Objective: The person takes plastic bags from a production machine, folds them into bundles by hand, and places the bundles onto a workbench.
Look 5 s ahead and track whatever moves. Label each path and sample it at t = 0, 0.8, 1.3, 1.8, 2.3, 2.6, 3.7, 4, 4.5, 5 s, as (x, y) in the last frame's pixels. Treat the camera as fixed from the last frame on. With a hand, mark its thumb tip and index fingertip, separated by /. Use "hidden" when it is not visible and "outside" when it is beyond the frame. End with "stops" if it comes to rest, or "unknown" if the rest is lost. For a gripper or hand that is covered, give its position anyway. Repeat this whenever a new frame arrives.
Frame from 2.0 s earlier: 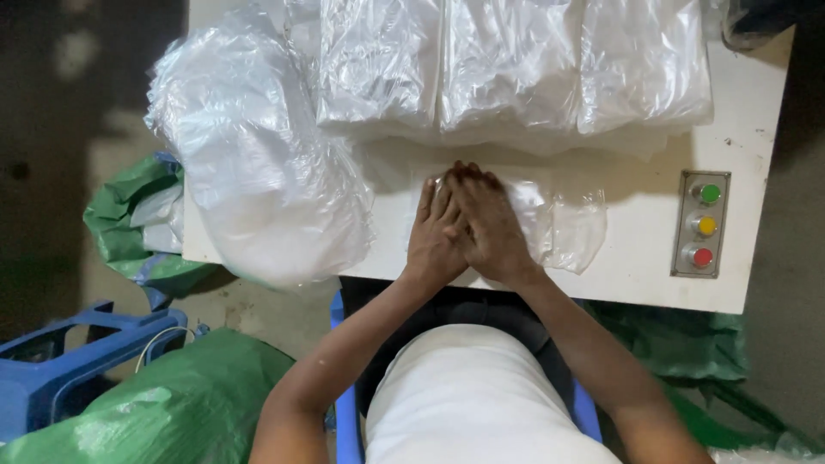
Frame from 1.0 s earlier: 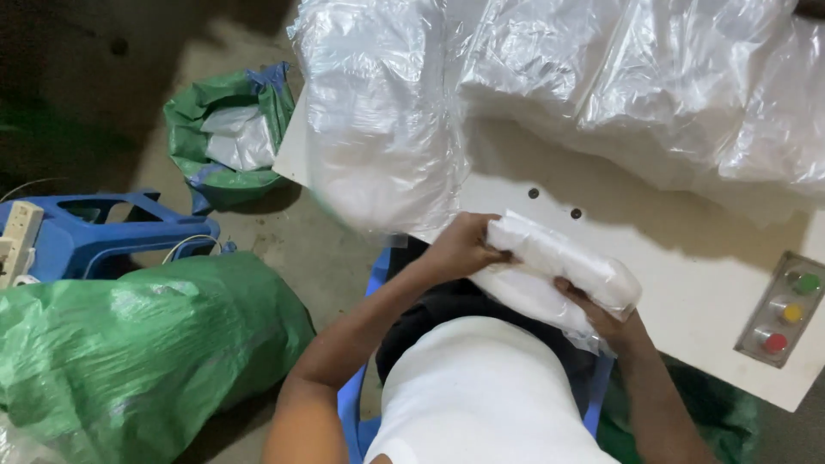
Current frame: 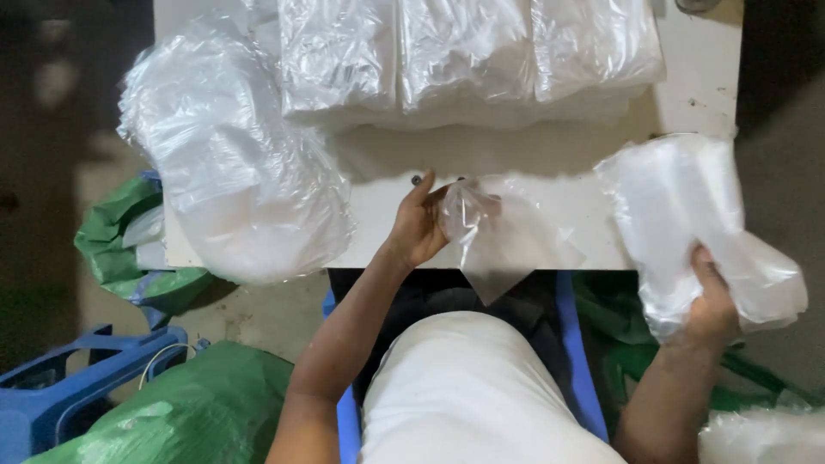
folded bundle of plastic bags: (690, 232) (522, 253) (534, 243) (481, 241) (491, 220) (449, 212) (499, 202) (493, 220) (489, 257) (487, 266)
clear plastic wrapper bag: (496, 232) (437, 219) (427, 223) (445, 228) (471, 202) (439, 205) (514, 200) (503, 214) (490, 244) (488, 260)
left hand: (431, 174)/(466, 185) (395, 216)/(382, 190) (368, 187)/(368, 201) (405, 238)/(406, 245) (449, 249)/(447, 247) (504, 256)/(508, 246) (457, 217)/(465, 174) (467, 231)/(468, 193) (481, 204)/(475, 196) (481, 223)/(469, 218)
right hand: (691, 244)/(720, 228) (558, 279)/(522, 253) (563, 267)/(533, 237) (482, 252)/(479, 227) (506, 243)/(498, 225) (484, 233)/(491, 226) (407, 228)/(426, 166) (494, 193)/(521, 154) (500, 189)/(500, 186) (486, 228)/(508, 224)

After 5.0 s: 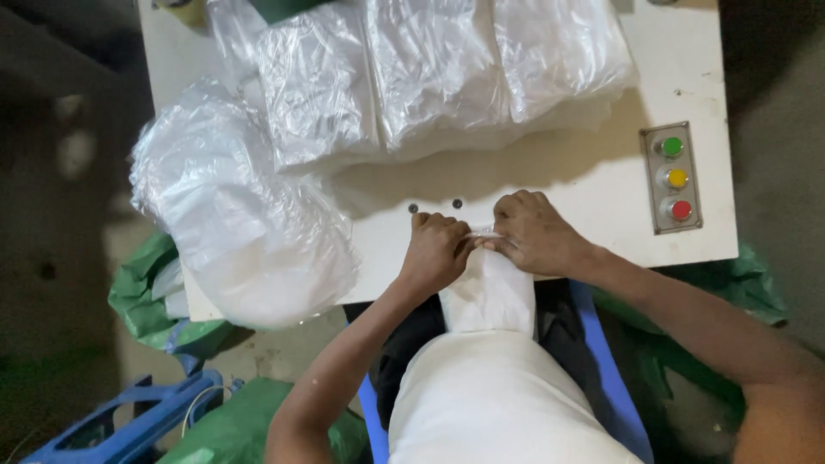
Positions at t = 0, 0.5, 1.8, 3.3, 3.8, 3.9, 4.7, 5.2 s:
folded bundle of plastic bags: (490, 284) (445, 245) (482, 227) hidden hidden hidden hidden hidden
clear plastic wrapper bag: (490, 278) (445, 245) (482, 227) hidden hidden hidden hidden hidden
bundle of clear plastic bags: hidden hidden hidden outside outside (83, 2) (434, 208) (458, 228)
bundle of clear plastic bags: hidden hidden hidden outside outside outside (646, 173) (646, 173)
left hand: (479, 242)/(467, 238) (433, 259)/(426, 256) (503, 263)/(499, 255) outside (187, 12)/(148, 13) (142, 39)/(94, 59) (386, 227)/(391, 204) (415, 258)/(417, 251)
right hand: (484, 247)/(505, 240) outside (493, 228)/(489, 251) outside outside (686, 19)/(683, 18) (470, 214)/(472, 187) (494, 262)/(515, 221)

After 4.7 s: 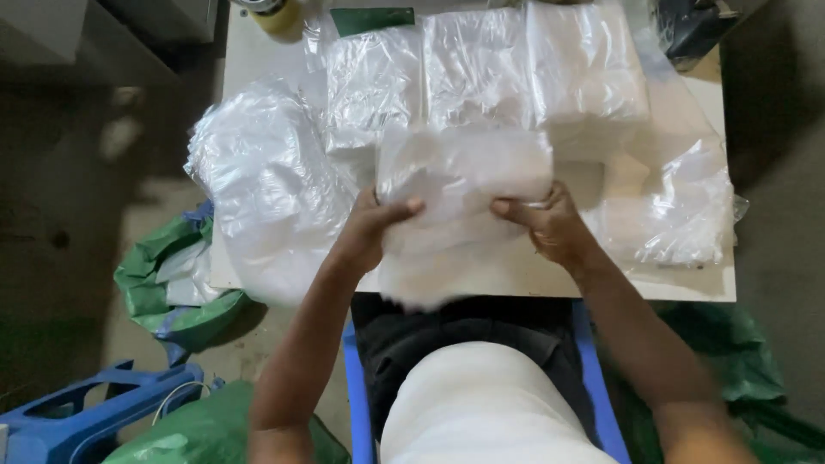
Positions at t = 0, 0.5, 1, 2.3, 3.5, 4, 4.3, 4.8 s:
bundle of clear plastic bags: (464, 200) (479, 234) (473, 218) (643, 220) (482, 259) (471, 238) (453, 233) (461, 236)
clear plastic wrapper bag: hidden hidden hidden (481, 243) (458, 234) (454, 228) (465, 238) (479, 240)
left hand: (424, 201)/(428, 187) (434, 254)/(436, 249) (420, 213)/(400, 213) (451, 209)/(477, 209) (432, 239)/(438, 211) (507, 272)/(509, 263) (537, 324)/(541, 314) (478, 257)/(449, 195)
right hand: (493, 214)/(498, 190) (506, 270)/(530, 236) (480, 248)/(478, 229) (631, 236)/(659, 217) (500, 264)/(479, 244) (491, 227)/(486, 229) (489, 214)/(480, 206) (531, 202)/(522, 197)

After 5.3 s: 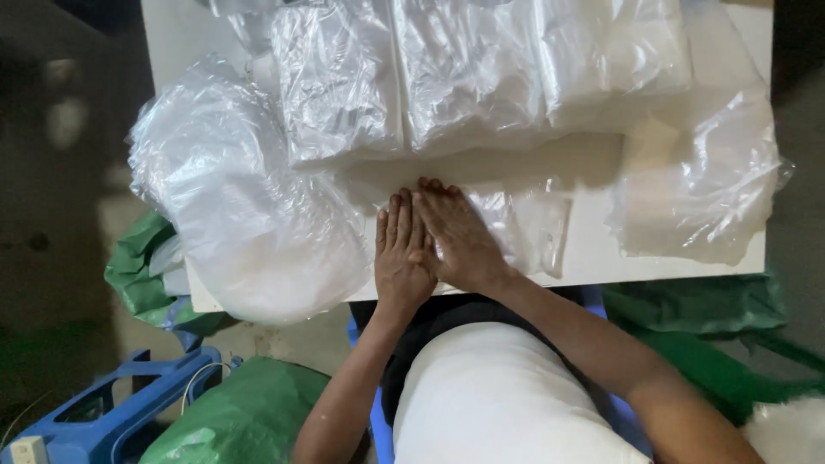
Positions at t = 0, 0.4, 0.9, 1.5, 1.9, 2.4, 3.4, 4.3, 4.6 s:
bundle of clear plastic bags: (458, 232) (459, 243) (457, 245) (457, 245) (457, 245) (457, 245) (461, 248) (474, 247) (485, 302)
bundle of clear plastic bags: (699, 168) (699, 168) (712, 161) (547, 343) (514, 403) (477, 306) (463, 245) (472, 234) (485, 294)
left hand: (435, 236)/(422, 201) (411, 252)/(396, 229) (445, 270)/(442, 255) (538, 426)/(538, 375) (459, 357)/(441, 346) (389, 266)/(464, 278) (458, 248)/(446, 208) (448, 265)/(380, 229) (358, 269)/(346, 261)
right hand: (406, 263)/(414, 195) (657, 154)/(649, 140) (742, 114)/(732, 102) (652, 369)/(628, 291) (534, 398)/(464, 371) (506, 304)/(511, 289) (416, 273)/(416, 219) (505, 258)/(503, 216) (516, 325)/(485, 280)

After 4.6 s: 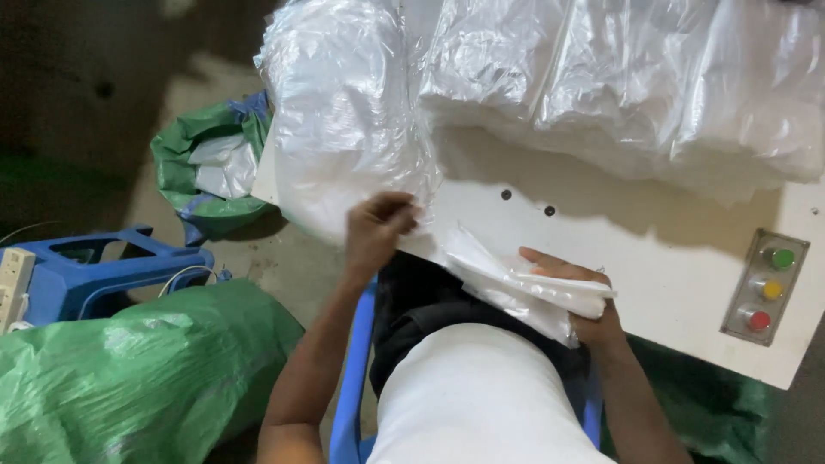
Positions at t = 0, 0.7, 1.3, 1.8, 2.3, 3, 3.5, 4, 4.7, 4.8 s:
bundle of clear plastic bags: (526, 290) (736, 298) (640, 288) (553, 273) (571, 254) (531, 254) (558, 237) (560, 244) (551, 282) (548, 295)
bundle of clear plastic bags: (528, 284) (738, 298) (641, 287) (554, 273) (572, 254) (532, 254) (559, 237) (561, 244) (552, 282) (549, 295)
clear plastic wrapper bag: hidden (551, 245) (518, 239) (517, 248) (559, 236) (548, 262) (581, 240) (575, 245) (555, 272) (551, 290)
left hand: (419, 214)/(411, 203) (531, 202)/(556, 213) (495, 220)/(490, 223) (487, 238)/(483, 222) (533, 266)/(531, 264) (629, 361)/(633, 353) (521, 245)/(548, 213) (537, 257)/(550, 216) (560, 231)/(551, 212) (562, 248)/(545, 225)
right hand: (550, 320)/(534, 271) (727, 316)/(769, 308) (633, 303)/(648, 263) (588, 327)/(574, 267) (577, 277)/(587, 257) (618, 247)/(595, 235) (485, 229)/(499, 193) (571, 226)/(621, 194) (596, 241)/(598, 230) (579, 250)/(585, 237)

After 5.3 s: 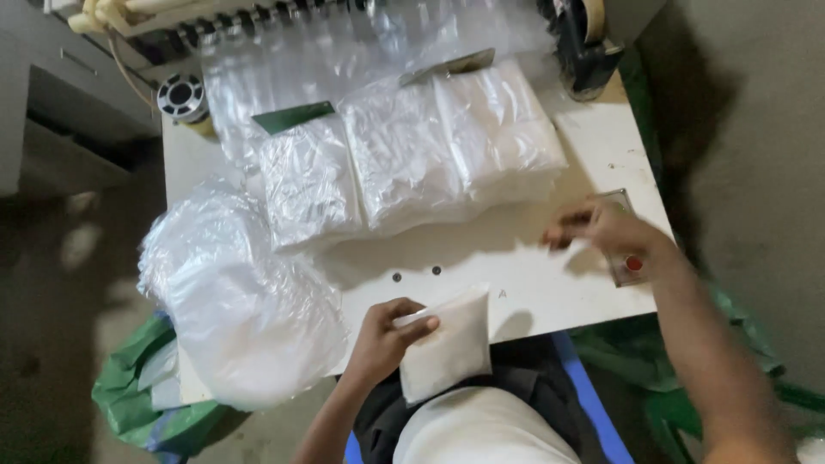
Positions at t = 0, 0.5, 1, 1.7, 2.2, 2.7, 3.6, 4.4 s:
bundle of clear plastic bags: (446, 345) (380, 298) (408, 294) (385, 296) (309, 177) (309, 170) stops
bundle of clear plastic bags: (446, 345) (380, 298) (408, 294) (385, 296) (309, 177) (309, 170) stops
clear plastic wrapper bag: (446, 345) (380, 298) (408, 294) (385, 296) (309, 177) (309, 170) stops
bundle of clear plastic bags: hidden hidden hidden hidden hidden (297, 68) (297, 68) (272, 94)
left hand: (439, 323)/(432, 322) (389, 324)/(381, 314) (447, 313)/(452, 309) (357, 319)/(311, 282) (292, 194)/(248, 175) (329, 149)/(326, 122) (210, 119)/(223, 143) (261, 122)/(245, 121)
right hand: (557, 238)/(549, 239) (618, 20)/(614, 41) (520, 245)/(518, 261) (386, 317)/(384, 289) (472, 344)/(460, 326) (559, 116)/(540, 109) (603, 92)/(592, 102) (521, 77)/(530, 66)

